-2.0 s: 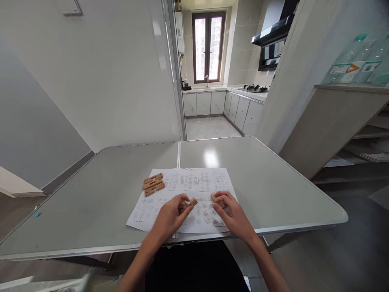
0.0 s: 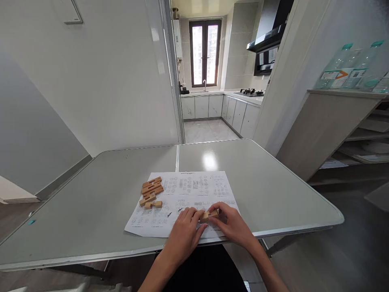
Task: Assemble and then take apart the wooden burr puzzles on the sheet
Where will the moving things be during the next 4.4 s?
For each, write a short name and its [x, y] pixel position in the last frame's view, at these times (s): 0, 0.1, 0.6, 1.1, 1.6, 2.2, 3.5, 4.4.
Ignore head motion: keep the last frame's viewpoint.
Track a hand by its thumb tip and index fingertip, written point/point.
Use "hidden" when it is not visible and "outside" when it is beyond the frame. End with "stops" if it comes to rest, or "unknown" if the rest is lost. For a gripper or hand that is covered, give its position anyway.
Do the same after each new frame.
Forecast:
light notched wooden puzzle piece: [208, 215] [209, 216] [169, 213] [151, 214] stops
left hand: [206, 226]/[208, 216] [205, 223]/[207, 218] [165, 219]/[166, 214] [148, 219]/[148, 214] [143, 215]/[139, 208] [138, 216]/[135, 213] [138, 218]/[137, 213] [138, 218]/[138, 215]

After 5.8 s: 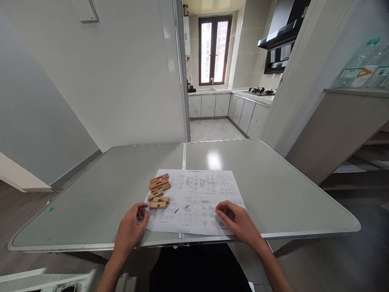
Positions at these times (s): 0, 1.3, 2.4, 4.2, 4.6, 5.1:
bunch of darker wooden puzzle pieces: [160, 182] [160, 182] [160, 182] [159, 181] [159, 181] [173, 180]
left hand: [148, 211]/[147, 208] [147, 211]/[147, 208] [160, 185]/[158, 176] [157, 187]/[160, 178] [157, 185]/[160, 177] [171, 187]/[173, 175]

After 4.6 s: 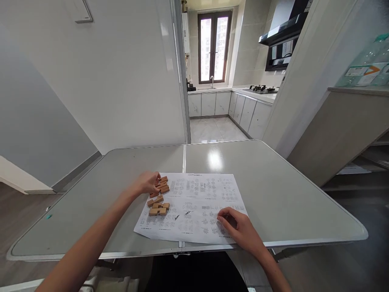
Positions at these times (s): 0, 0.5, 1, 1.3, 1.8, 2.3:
bunch of darker wooden puzzle pieces: [159, 187] [174, 187] [200, 212] stops
left hand: [157, 191]/[160, 182] [171, 193]/[174, 181] [195, 216]/[201, 206] [195, 214]/[201, 207] [204, 218]/[205, 208] [198, 216]/[196, 208]

